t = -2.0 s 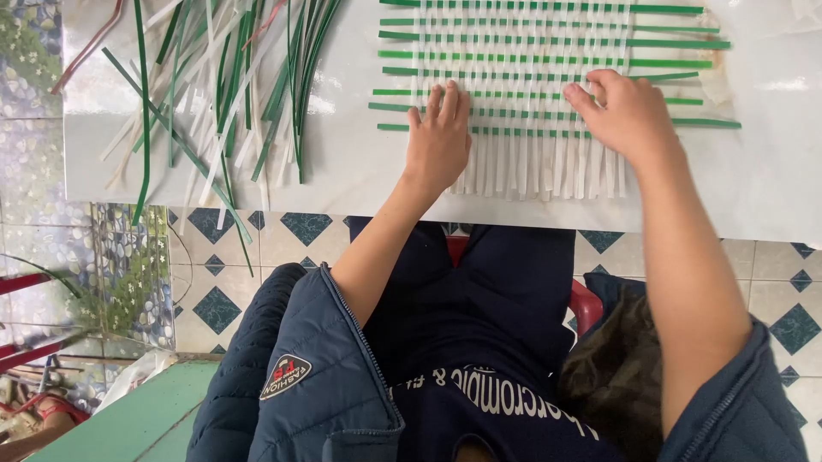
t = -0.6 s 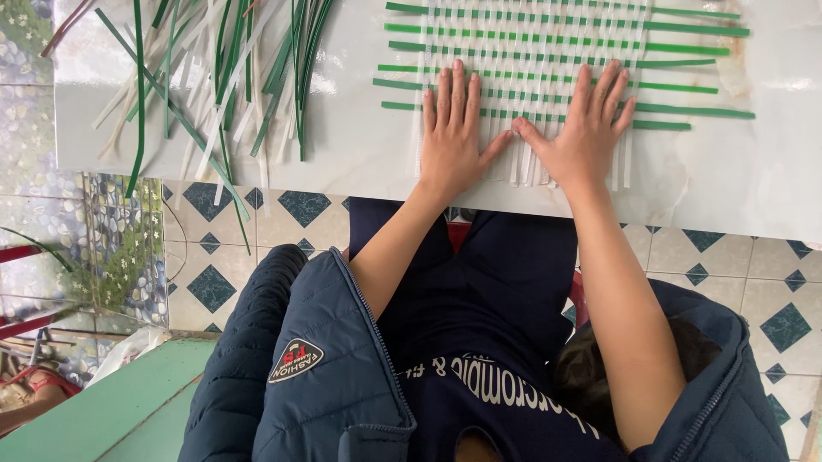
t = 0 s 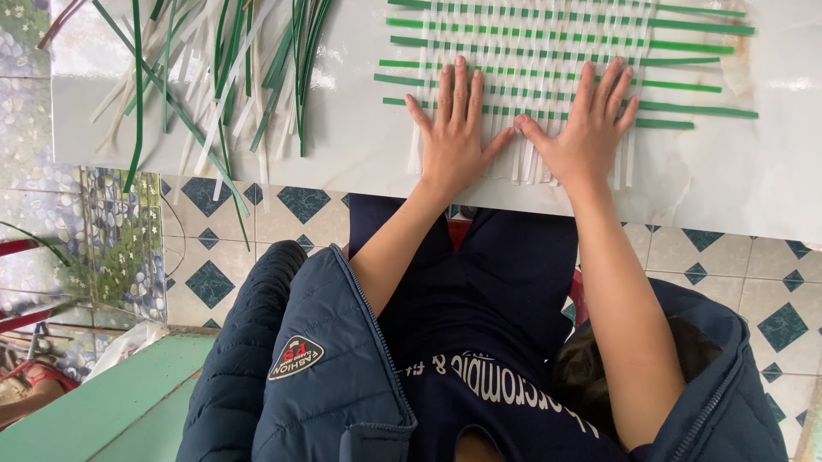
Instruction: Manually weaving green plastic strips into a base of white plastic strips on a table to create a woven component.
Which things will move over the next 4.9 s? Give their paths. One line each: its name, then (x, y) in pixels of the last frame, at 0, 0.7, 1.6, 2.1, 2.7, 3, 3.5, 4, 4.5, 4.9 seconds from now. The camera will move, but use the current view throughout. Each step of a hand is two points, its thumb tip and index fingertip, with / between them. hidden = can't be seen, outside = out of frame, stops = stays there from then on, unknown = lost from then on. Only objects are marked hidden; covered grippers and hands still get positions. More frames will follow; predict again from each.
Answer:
left hand: (516, 128)/(477, 69) (517, 129)/(477, 70) (394, 54)/(436, 66) (410, 57)/(450, 75) (455, 82)/(456, 96) (468, 94)/(463, 103) stops
right hand: (517, 116)/(592, 62) (533, 107)/(589, 59) (715, 79)/(640, 64) (657, 80)/(613, 91) (605, 92)/(601, 107) (578, 101)/(583, 114) (583, 98)/(586, 116) (667, 71)/(631, 77) (547, 133)/(557, 108) (520, 129)/(540, 102)

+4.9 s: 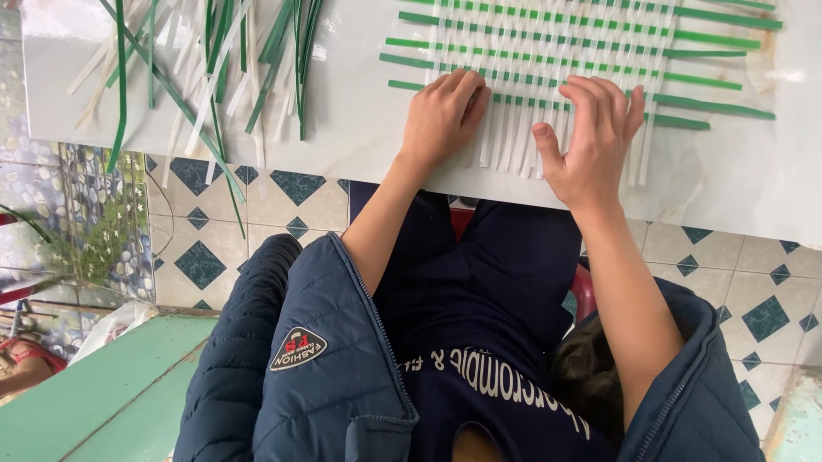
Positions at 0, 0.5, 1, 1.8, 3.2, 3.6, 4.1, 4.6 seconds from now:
right hand: (541, 124)/(561, 94) (542, 109)/(561, 86) (547, 103)/(561, 82) (526, 120)/(558, 76) (545, 136)/(552, 89) (548, 124)/(551, 93) (551, 114)/(552, 95) (551, 114)/(553, 97)

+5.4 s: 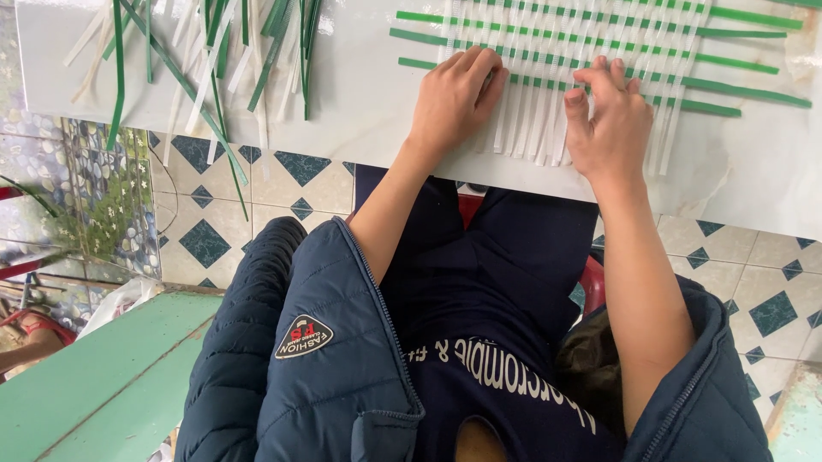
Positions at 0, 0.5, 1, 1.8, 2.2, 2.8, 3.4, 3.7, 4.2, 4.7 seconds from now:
right hand: (574, 94)/(574, 80) (573, 93)/(574, 81) (575, 95)/(574, 80) (576, 93)/(574, 80) (576, 95)/(574, 80) (574, 96)/(574, 79) (565, 104)/(573, 79) (559, 111)/(570, 77) (561, 107)/(569, 77) (569, 98)/(571, 77)

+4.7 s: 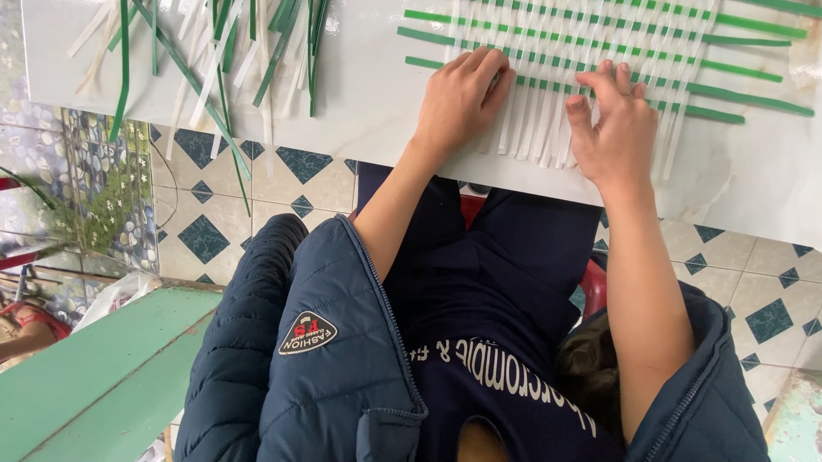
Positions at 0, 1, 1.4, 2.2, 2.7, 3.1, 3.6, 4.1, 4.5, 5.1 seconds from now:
short green plastic strip: hidden hidden hidden outside outside outside outside (598, 116) (586, 103) (572, 111)
left hand: (507, 68)/(498, 76) (504, 68)/(497, 74) (498, 65)/(493, 73) (296, 19)/(306, 37) outside/(291, 3) outside (413, 64)/(412, 69) (452, 108)/(447, 115) (447, 78)/(438, 80) (523, 157)/(498, 108)
right hand: (575, 102)/(576, 81) (543, 107)/(577, 62) (542, 110)/(577, 65) (542, 111)/(577, 64) (544, 108)/(580, 63) (545, 107)/(580, 61) (566, 107)/(581, 70) (581, 136)/(579, 123) (503, 158)/(540, 106) (512, 172)/(549, 112)

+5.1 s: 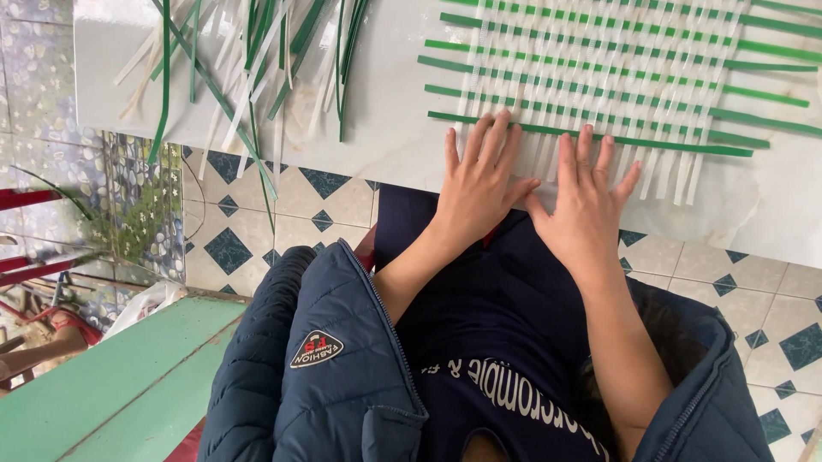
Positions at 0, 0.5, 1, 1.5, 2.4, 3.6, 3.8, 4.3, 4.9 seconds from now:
short green plastic strip: (590, 136) (586, 135) (583, 135) (582, 137) (577, 139) (576, 119) (571, 122) hidden hidden
left hand: (540, 179)/(515, 132) (539, 180)/(514, 127) (530, 182)/(513, 127) (528, 181)/(514, 125) (470, 134)/(500, 121) (491, 120)/(494, 115) (487, 119)/(490, 114) (360, 78)/(371, 48) (173, 73)/(177, 83)
right hand: (529, 194)/(566, 136) (530, 196)/(564, 136) (565, 173)/(621, 149) (579, 171)/(617, 155) (577, 174)/(605, 151) (755, 141)/(729, 122) (761, 142)/(740, 126) (750, 146)/(693, 135) (746, 148)/(686, 150)

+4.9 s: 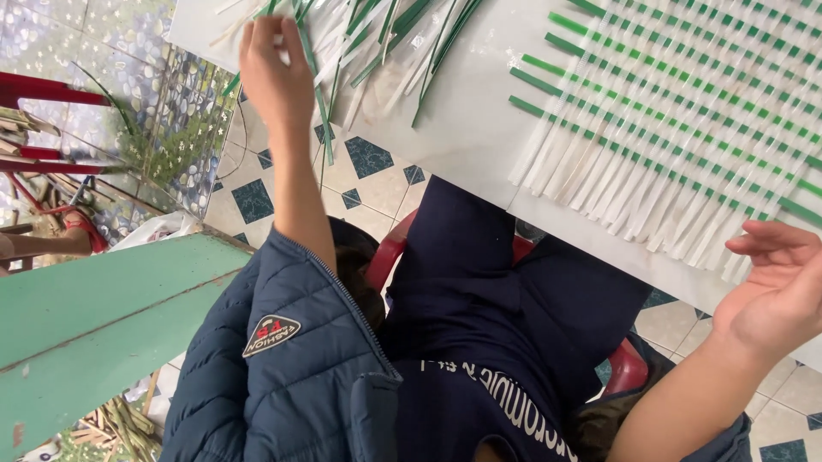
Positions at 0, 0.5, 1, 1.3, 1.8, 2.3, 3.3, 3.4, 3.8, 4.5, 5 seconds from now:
long green plastic strip: (340, 54) (339, 54) (350, 60) (385, 51) (591, 156) (732, 215) (695, 206) (691, 206) (684, 204) (679, 202) (672, 204)
left hand: (287, 18)/(287, 27) (342, 154)/(323, 168) (336, 153)/(333, 143) (388, 199)/(384, 171) (479, 241)/(495, 221) (538, 147)/(595, 166) (570, 195)/(585, 163) (571, 194)/(585, 162) (580, 200)/(586, 159) (577, 200)/(580, 156) (573, 201)/(574, 158)
right hand: outside/(760, 229) (817, 230)/(770, 211) outside/(762, 225) outside/(775, 219) outside/(805, 202) (681, 227)/(691, 215) (652, 230)/(711, 208) (668, 232)/(723, 212) (718, 233)/(728, 228) (722, 237)/(743, 236) (714, 235)/(732, 233)

